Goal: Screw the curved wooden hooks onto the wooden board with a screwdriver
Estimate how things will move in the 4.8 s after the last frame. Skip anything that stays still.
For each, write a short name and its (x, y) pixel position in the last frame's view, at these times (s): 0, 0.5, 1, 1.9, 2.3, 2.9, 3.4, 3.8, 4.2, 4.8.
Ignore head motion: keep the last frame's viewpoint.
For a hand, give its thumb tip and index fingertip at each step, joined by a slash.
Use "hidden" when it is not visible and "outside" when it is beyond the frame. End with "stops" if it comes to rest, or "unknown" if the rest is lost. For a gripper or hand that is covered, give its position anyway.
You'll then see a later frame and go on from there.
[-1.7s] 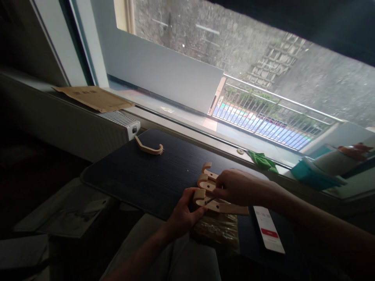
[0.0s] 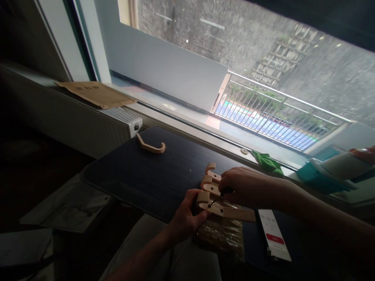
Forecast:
small black-handled screwdriver: (219, 197) (221, 202) (219, 206) (220, 203) (220, 205) (220, 205) (222, 203) (221, 202) (224, 204) (225, 201)
right hand: (227, 195)/(228, 200) (229, 202)/(233, 208) (230, 206)/(231, 212) (228, 203)/(224, 206) (223, 201)/(224, 197) (226, 198)/(232, 204) (233, 204)/(229, 207) (226, 196)/(230, 199) (233, 207)/(228, 209) (232, 205)/(224, 200)

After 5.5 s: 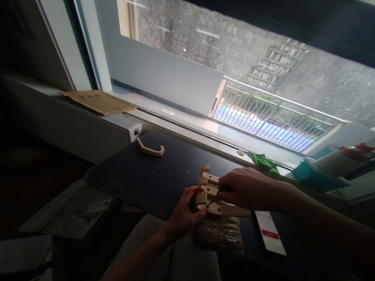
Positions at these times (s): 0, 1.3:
left hand: (205, 210)/(203, 190) (206, 208)/(210, 200)

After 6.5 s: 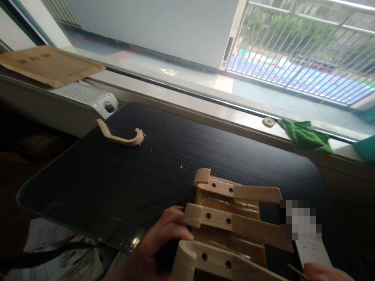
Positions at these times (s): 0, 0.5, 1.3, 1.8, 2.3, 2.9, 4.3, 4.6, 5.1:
small black-handled screwdriver: hidden hidden (217, 262) (215, 258) (214, 260) (213, 268) (218, 277) (220, 267) (219, 268)
left hand: (190, 276)/(193, 241) (183, 271)/(192, 245) (186, 259)/(189, 246) (188, 260)/(190, 242) outside outside outside/(212, 267) outside/(212, 265) outside/(217, 274)

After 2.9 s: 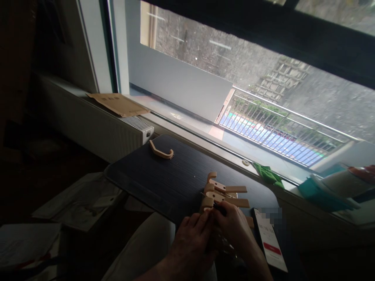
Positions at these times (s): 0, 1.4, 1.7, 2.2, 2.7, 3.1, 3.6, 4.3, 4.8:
small black-handled screwdriver: (218, 207) (221, 207) (221, 209) (220, 210) (221, 216) (221, 218) (230, 209) (223, 205) (221, 205)
left hand: (212, 254)/(218, 218) (217, 249)/(217, 213) (218, 248)/(216, 213) (221, 246)/(219, 213) (221, 245)/(217, 214) (220, 245)/(217, 214) (213, 246)/(217, 212) stops
right hand: (214, 208)/(213, 213) (221, 211)/(212, 206) (219, 211)/(213, 208) (220, 214)/(214, 207) (227, 225)/(219, 213) (227, 228)/(218, 216) (239, 213)/(227, 212) (234, 203)/(229, 209) (230, 202)/(227, 208)

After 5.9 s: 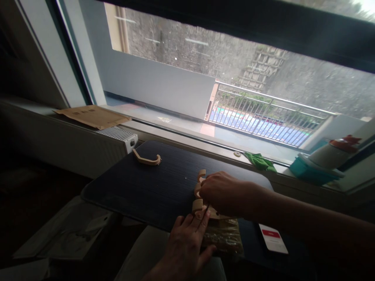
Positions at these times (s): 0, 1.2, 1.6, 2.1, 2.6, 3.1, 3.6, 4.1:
right hand: (217, 198)/(214, 204) (215, 200)/(214, 200) (217, 198)/(219, 201) (216, 197)/(217, 201) (211, 198)/(217, 196) (216, 201)/(214, 204) (215, 200)/(216, 202) (212, 197)/(215, 200)

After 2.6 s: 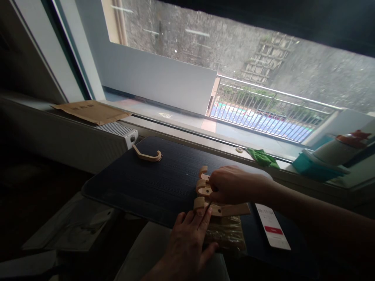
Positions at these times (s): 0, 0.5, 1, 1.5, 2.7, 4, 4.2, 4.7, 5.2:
right hand: (213, 196)/(220, 194) (218, 199)/(216, 202) (217, 198)/(218, 200) (214, 195)/(217, 198) (219, 194)/(216, 199) (220, 195)/(219, 196) (220, 193)/(218, 197) (217, 192)/(222, 192) (215, 195)/(219, 196)

